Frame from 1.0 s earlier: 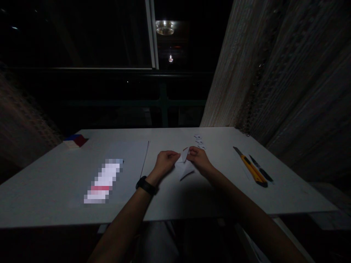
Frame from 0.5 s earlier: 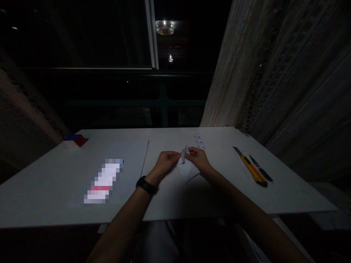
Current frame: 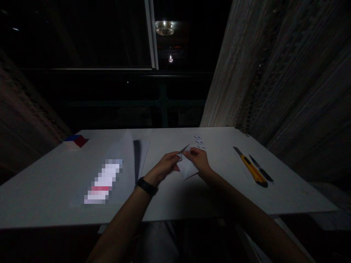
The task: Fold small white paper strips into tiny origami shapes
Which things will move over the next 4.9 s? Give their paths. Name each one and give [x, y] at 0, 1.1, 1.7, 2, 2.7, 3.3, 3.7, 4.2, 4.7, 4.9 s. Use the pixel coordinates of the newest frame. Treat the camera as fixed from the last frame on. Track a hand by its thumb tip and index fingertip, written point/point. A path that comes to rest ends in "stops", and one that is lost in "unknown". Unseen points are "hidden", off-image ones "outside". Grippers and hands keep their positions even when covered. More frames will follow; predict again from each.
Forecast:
left hand: [182, 159]/[185, 155] [181, 157]/[182, 156] [180, 157]/[180, 154] [182, 157]/[180, 151] [182, 157]/[180, 152] [179, 152]/[181, 152] [180, 155]/[180, 152] stops

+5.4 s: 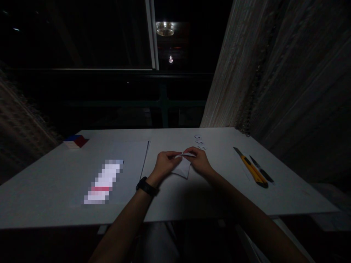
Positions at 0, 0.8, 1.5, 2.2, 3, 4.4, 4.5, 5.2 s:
left hand: [182, 159]/[182, 154] [179, 155]/[180, 152] [181, 159]/[181, 154] [180, 159]/[181, 153] [177, 155]/[178, 148] [180, 154]/[181, 152] stops

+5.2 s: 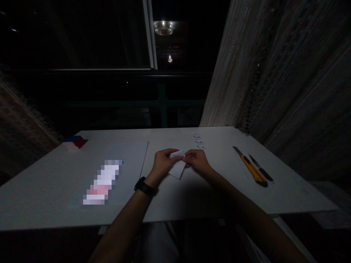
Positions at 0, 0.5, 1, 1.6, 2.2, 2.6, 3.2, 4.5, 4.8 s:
folded white origami paper: [177, 165] [177, 166] [176, 172] [177, 174] [178, 170] [179, 168] [181, 166] [181, 170] [181, 170]
left hand: [183, 157]/[179, 151] [182, 157]/[179, 152] [183, 161]/[178, 163] [183, 161]/[180, 160] [182, 156]/[179, 160] [182, 156]/[180, 157] [183, 158]/[181, 152] [185, 162]/[180, 163] [184, 161]/[179, 162]
right hand: [181, 159]/[185, 158] [181, 160]/[186, 159] [180, 165]/[184, 164] [180, 166]/[186, 166] [182, 161]/[187, 163] [182, 160]/[186, 163] [183, 158]/[185, 161] [182, 156]/[183, 157] [181, 156]/[182, 157]

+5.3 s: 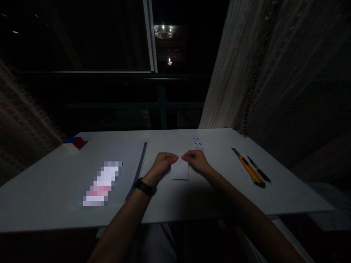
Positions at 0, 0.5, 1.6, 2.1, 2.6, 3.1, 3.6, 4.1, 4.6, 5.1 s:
folded white origami paper: [180, 169] [180, 173] [182, 168] [183, 167] [182, 168] [182, 167] [178, 172] [175, 161] [183, 165] [181, 154]
right hand: [182, 157]/[183, 159] [179, 161]/[182, 163] [182, 158]/[183, 161] [182, 161]/[184, 163] [182, 162]/[183, 165] [182, 156]/[184, 162] [180, 159]/[183, 167] [179, 163]/[179, 155] [184, 154]/[186, 148] [184, 152]/[187, 149]

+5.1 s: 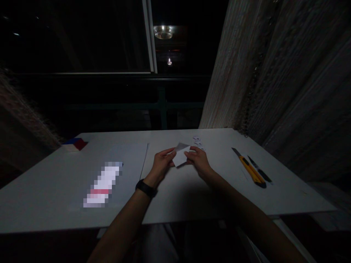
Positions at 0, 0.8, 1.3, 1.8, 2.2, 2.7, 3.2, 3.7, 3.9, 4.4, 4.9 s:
left hand: [177, 153]/[176, 148] [180, 157]/[181, 156] [183, 159]/[183, 158] [180, 155]/[181, 159] [181, 157]/[182, 161] [181, 158]/[181, 159] [179, 157]/[178, 155] [179, 158]/[180, 151] [177, 155]/[177, 150] [174, 151]/[173, 149] [178, 155]/[178, 150]
right hand: [185, 153]/[187, 150] [187, 154]/[187, 149] [187, 152]/[189, 151] [184, 152]/[183, 156] [184, 151]/[183, 153] [187, 150]/[185, 158] [188, 152]/[181, 156] [186, 152]/[180, 153] [185, 151]/[179, 152] [180, 157]/[182, 152] [181, 157]/[184, 144]

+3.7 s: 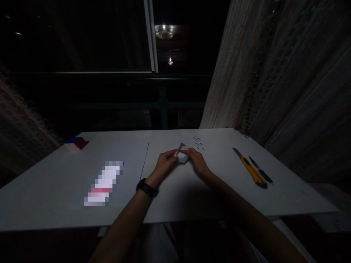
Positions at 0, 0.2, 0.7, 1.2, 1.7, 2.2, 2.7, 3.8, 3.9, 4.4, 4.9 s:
folded white origami paper: [182, 154] [180, 154] [179, 151] [182, 155] [182, 156] [182, 156] [180, 158] [179, 161] [179, 161] [179, 164] [178, 160]
left hand: [179, 158]/[181, 150] [178, 155]/[178, 150] [174, 151]/[174, 149] [179, 155]/[178, 150] [180, 156]/[179, 151] [178, 155]/[177, 151] [177, 156]/[177, 153] [179, 159]/[178, 154] [178, 158]/[178, 154] [179, 158]/[180, 153] [178, 153]/[176, 151]
right hand: [187, 151]/[180, 153] [186, 151]/[179, 152] [181, 156]/[183, 152] [182, 157]/[185, 144] [182, 157]/[183, 153] [184, 156]/[185, 148] [186, 156]/[182, 149] [184, 161]/[178, 153] [184, 161]/[178, 154] [185, 164]/[179, 161] [184, 159]/[178, 156]

